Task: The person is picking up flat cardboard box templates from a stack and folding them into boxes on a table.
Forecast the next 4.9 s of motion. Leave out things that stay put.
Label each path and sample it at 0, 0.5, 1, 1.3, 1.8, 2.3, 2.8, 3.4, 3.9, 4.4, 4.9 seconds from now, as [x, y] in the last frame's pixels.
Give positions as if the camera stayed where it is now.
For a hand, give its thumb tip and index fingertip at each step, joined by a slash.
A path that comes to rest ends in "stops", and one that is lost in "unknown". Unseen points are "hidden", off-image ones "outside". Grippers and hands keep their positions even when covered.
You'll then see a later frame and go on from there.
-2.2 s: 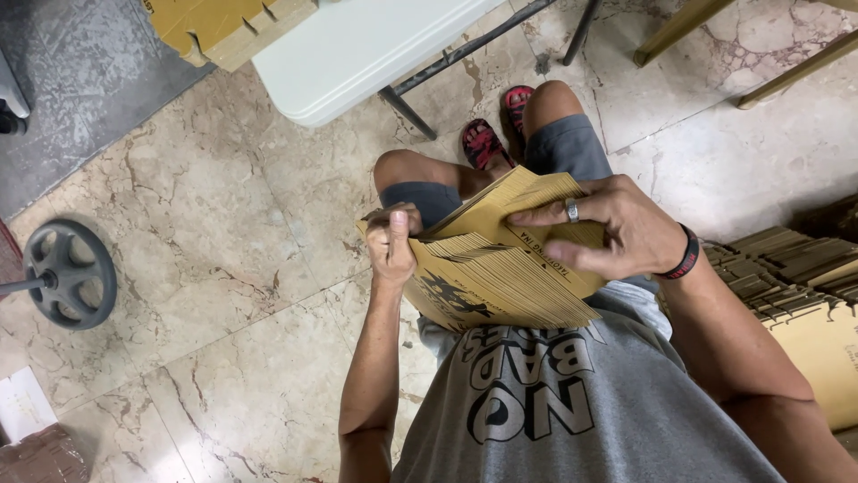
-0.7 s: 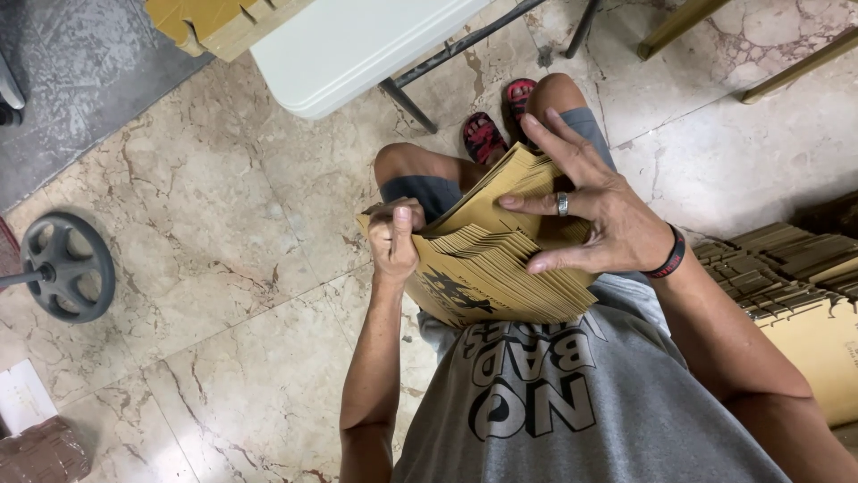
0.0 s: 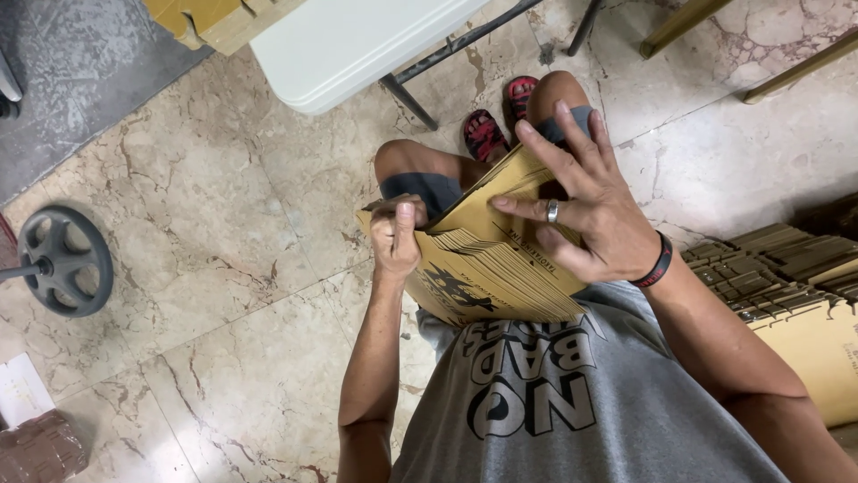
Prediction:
right hand: [531, 238]/[496, 203] [519, 265]/[499, 203] [513, 229]/[491, 201] [510, 271]/[485, 211] [509, 277]/[487, 211] [514, 274]/[488, 214] [513, 271]/[489, 217] [508, 247]/[487, 210] [499, 289]/[475, 220] [505, 277]/[478, 222] [506, 273]/[479, 225]

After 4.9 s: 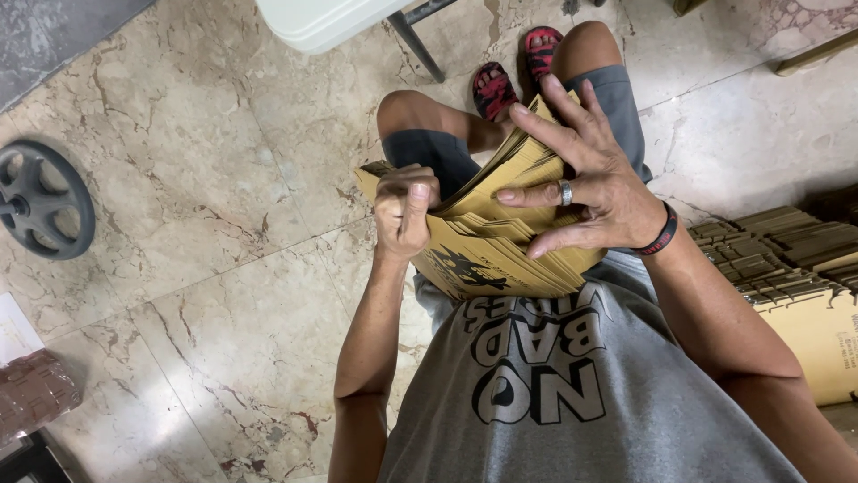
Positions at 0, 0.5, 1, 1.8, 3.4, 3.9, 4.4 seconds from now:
bundle of flat printed cardboard box templates: [488, 219] [489, 220] [513, 209] [539, 229] [513, 211] [537, 215] [536, 193]
left hand: [423, 185]/[417, 217] [424, 186]/[419, 218] [517, 89]/[499, 139] [573, 171]/[579, 144] [378, 208]/[379, 192] [418, 187]/[413, 166] [391, 205]/[372, 163]
right hand: [524, 252]/[499, 198] [519, 233]/[501, 200] [567, 177]/[589, 160] [685, 181]/[653, 189] [853, 278]/[848, 299] [657, 181]/[658, 172] [688, 182]/[702, 146]

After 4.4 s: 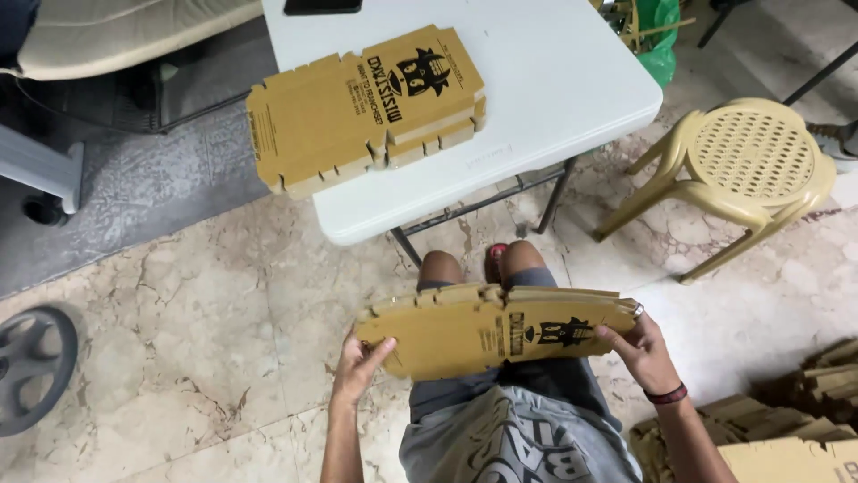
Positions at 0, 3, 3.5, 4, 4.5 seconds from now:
bundle of flat printed cardboard box templates: [496, 331] [667, 392] [579, 363] [486, 333] [491, 306]
right hand: [602, 324]/[605, 301] [698, 383]/[721, 343] [695, 382]/[716, 339] [616, 386]/[629, 347] [633, 343]/[649, 310]

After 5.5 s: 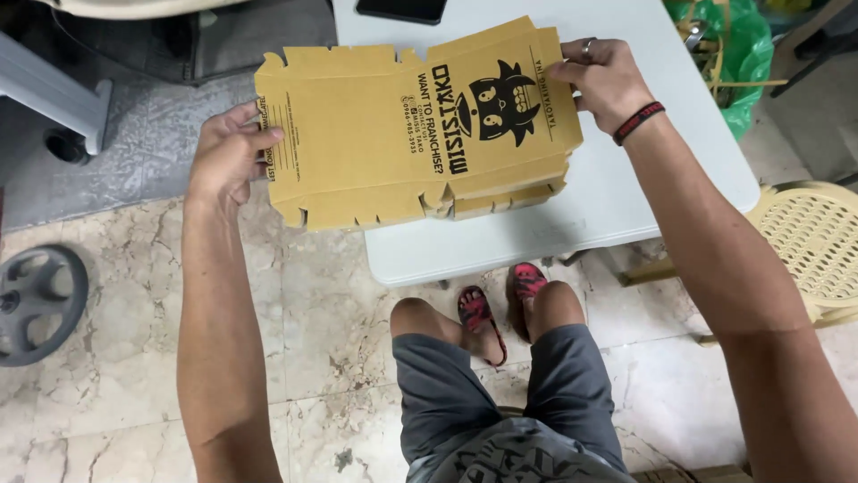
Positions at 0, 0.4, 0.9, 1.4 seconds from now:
bundle of flat printed cardboard box templates: [416, 127] [437, 139] stops
left hand: [282, 134]/[268, 103] [318, 151]/[294, 123] [353, 239]/[297, 174] [360, 231]/[313, 198]
right hand: [552, 69]/[550, 58] [547, 94]/[555, 83] [569, 169]/[576, 157] [569, 170]/[589, 164]

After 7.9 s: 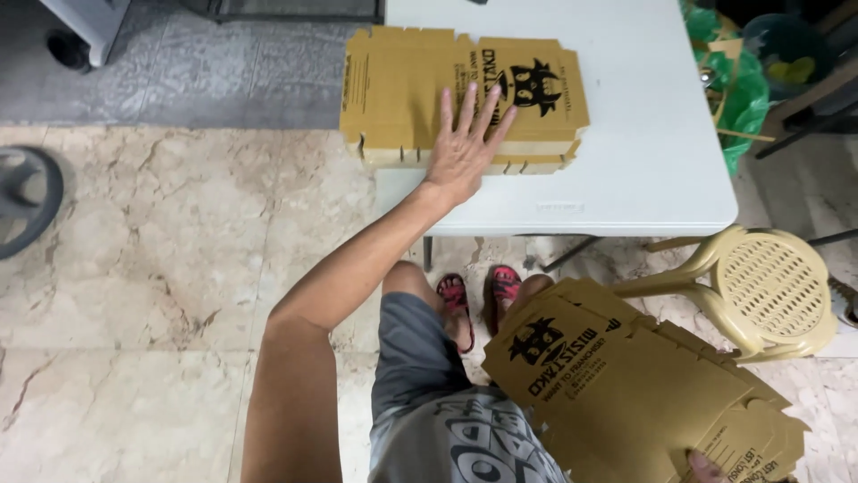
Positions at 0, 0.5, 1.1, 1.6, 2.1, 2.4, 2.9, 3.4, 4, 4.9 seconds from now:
bundle of flat printed cardboard box templates: [463, 91] [467, 68] stops
bundle of flat printed cardboard box templates: hidden [647, 379] [590, 340] [518, 161] [488, 136] [497, 114] [497, 128] [510, 171] [522, 159] [476, 148]
black smartphone: hidden outside outside outside outside outside outside outside outside [679, 124]
left hand: [456, 149]/[517, 106] [491, 250]/[486, 230] [427, 314]/[448, 305] [368, 184]/[348, 160] [363, 144]/[344, 114] [381, 148]/[332, 85] [391, 150]/[356, 112] [387, 180]/[358, 161] [388, 175]/[355, 163] [378, 161]/[362, 148]

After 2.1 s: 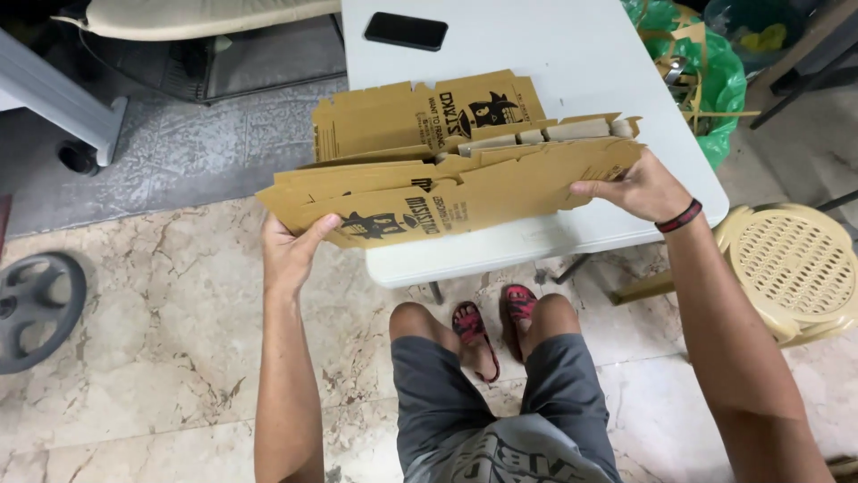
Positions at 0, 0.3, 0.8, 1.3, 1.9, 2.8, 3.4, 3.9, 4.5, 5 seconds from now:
bundle of flat printed cardboard box templates: [456, 185] [459, 165] [465, 173] [487, 211] [497, 196] [451, 194] [461, 185] [472, 215] [503, 374] [498, 369]
black smartphone: [406, 31] [406, 31] [406, 31] [406, 31] [418, 32] [650, 129] [656, 121] stops
left hand: [338, 216]/[314, 192] [353, 220]/[296, 171] [367, 214]/[329, 184] [368, 243]/[339, 229] [368, 239]/[336, 233] [358, 225]/[342, 215] [369, 223]/[340, 209] [370, 279]/[352, 267] [437, 372]/[432, 391] [418, 357]/[439, 350]
right hand: [571, 192]/[567, 169] [570, 167]/[587, 112] [584, 161]/[597, 122] [529, 49]/[532, 32] [437, 48]/[440, 2] [650, 155]/[696, 119] [576, 144]/[586, 112] [586, 204]/[604, 184] [563, 353]/[589, 364] [502, 302]/[511, 281]

